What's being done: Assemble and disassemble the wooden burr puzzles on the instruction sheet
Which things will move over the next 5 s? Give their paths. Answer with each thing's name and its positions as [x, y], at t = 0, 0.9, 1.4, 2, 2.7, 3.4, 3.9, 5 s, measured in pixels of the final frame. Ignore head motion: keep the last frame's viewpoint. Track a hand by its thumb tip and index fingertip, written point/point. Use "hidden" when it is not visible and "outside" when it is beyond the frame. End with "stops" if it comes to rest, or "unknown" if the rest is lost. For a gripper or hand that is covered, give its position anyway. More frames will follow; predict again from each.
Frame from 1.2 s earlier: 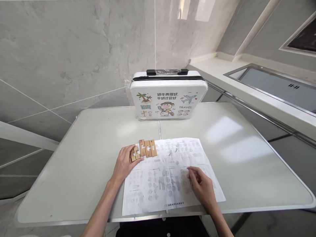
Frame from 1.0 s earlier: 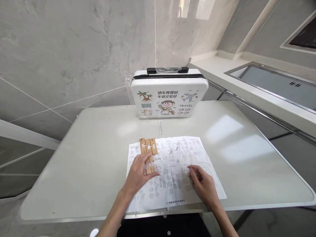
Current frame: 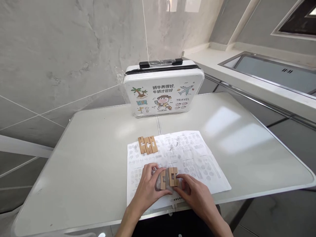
small block-piece wooden burr puzzle: [169, 178] [165, 181] [162, 178] [159, 176] [158, 178] [157, 177] [159, 179] [166, 183]
left hand: [172, 193]/[166, 169] [174, 199]/[164, 171] [169, 194]/[160, 169] [167, 187]/[156, 166] [165, 193]/[157, 169] [162, 190]/[157, 170] [155, 176]/[158, 170] [175, 199]/[168, 172]
right hand: [177, 185]/[175, 178] [173, 184]/[168, 179] [172, 179]/[172, 172] [171, 182]/[169, 179] [164, 185]/[168, 183] [163, 185]/[168, 180] [164, 184]/[168, 175] [169, 181]/[166, 174]

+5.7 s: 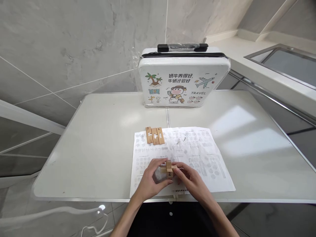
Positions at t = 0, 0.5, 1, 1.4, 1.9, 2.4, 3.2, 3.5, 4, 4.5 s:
small block-piece wooden burr puzzle: [169, 170] [204, 135] [206, 133] stops
flat slotted wooden cross puzzle: [155, 136] [155, 136] [155, 136] [155, 136] [156, 135] [156, 135] [171, 164] [168, 162] [167, 162] [171, 164]
left hand: [173, 181]/[169, 159] [169, 175]/[169, 164] [169, 173]/[170, 167] [169, 173]/[170, 167] [164, 145]/[156, 124] [163, 143]/[159, 125] [179, 180]/[178, 150] [165, 162]/[162, 155] [163, 165]/[159, 168] [167, 171]/[165, 181]
right hand: [175, 167]/[171, 170] [209, 134]/[209, 136] [211, 132]/[211, 135] [211, 156]/[210, 154] [205, 165]/[202, 166] [205, 166]/[203, 165] [194, 168]/[191, 167] [178, 166]/[179, 165] [174, 165]/[181, 174] [179, 167]/[177, 173]

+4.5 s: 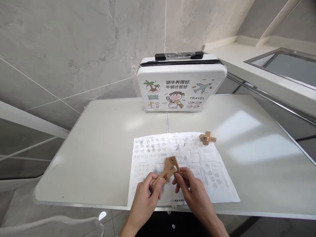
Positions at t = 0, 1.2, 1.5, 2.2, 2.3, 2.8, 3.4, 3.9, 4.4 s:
flat slotted wooden cross puzzle: [169, 170] [170, 176] [168, 174] [167, 177] [167, 178] [167, 178] [158, 176] stops
left hand: [163, 178]/[162, 188] [169, 185]/[169, 196] [169, 180]/[170, 189] [166, 182]/[169, 191] [166, 183]/[169, 191] [165, 185]/[169, 194] [156, 182]/[160, 189] [157, 179]/[163, 180] [158, 180]/[162, 181]
right hand: [176, 174]/[175, 180] [184, 187]/[176, 168] [178, 190]/[167, 173] [176, 193]/[169, 186] [174, 194]/[169, 185] [174, 194]/[168, 186] [167, 179]/[167, 161] [171, 185]/[172, 167] [170, 189]/[170, 169]

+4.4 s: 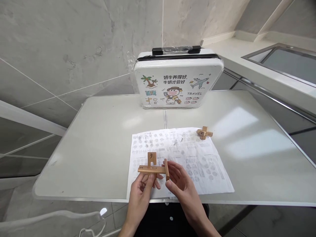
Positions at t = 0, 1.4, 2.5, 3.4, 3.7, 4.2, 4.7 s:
flat slotted wooden cross puzzle: [154, 169] [167, 180] [213, 148] [207, 145] stops
left hand: [155, 173]/[159, 174] [167, 188]/[166, 203] [140, 168]/[137, 179] stops
right hand: [166, 180]/[167, 163] [175, 173]/[167, 174] [222, 152]/[219, 159] [213, 148]/[213, 155] [214, 148]/[214, 154] [210, 164]/[211, 168] [204, 165]/[204, 169]

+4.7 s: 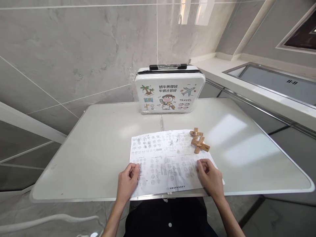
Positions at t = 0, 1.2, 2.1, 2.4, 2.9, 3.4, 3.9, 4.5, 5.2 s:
small block-piece wooden burr puzzle: [196, 134] [196, 134] [195, 133] [194, 130] [170, 153] [166, 175] [166, 167] [166, 162] [162, 159]
left hand: [140, 165]/[137, 175] [140, 164]/[137, 174] [139, 164]/[137, 175] [139, 164]/[137, 175] [145, 168]/[145, 175] [171, 182]/[169, 166] [172, 174]/[167, 158] [169, 172]/[164, 155] [159, 167]/[156, 152]
right hand: [198, 161]/[198, 165] [198, 162]/[198, 166] [199, 132]/[202, 137] [198, 129]/[199, 135] [175, 153]/[174, 159] [167, 181]/[164, 185] [170, 169]/[168, 170] [173, 163]/[168, 161] [171, 161]/[166, 160]

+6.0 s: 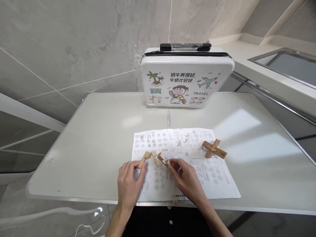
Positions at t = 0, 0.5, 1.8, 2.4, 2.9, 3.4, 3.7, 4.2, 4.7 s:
small block-piece wooden burr puzzle: [154, 159] [154, 158] [161, 156] [142, 136] [141, 136] stops
left hand: [145, 165]/[143, 165] [151, 166]/[147, 159] [167, 158]/[164, 146] [149, 137]/[145, 128] [148, 139]/[143, 126] [169, 166]/[169, 163] [176, 170]/[174, 176] [174, 169]/[172, 174] [173, 169]/[171, 174]
right hand: [169, 165]/[167, 165] [165, 160]/[168, 164] [205, 172]/[201, 172] stops

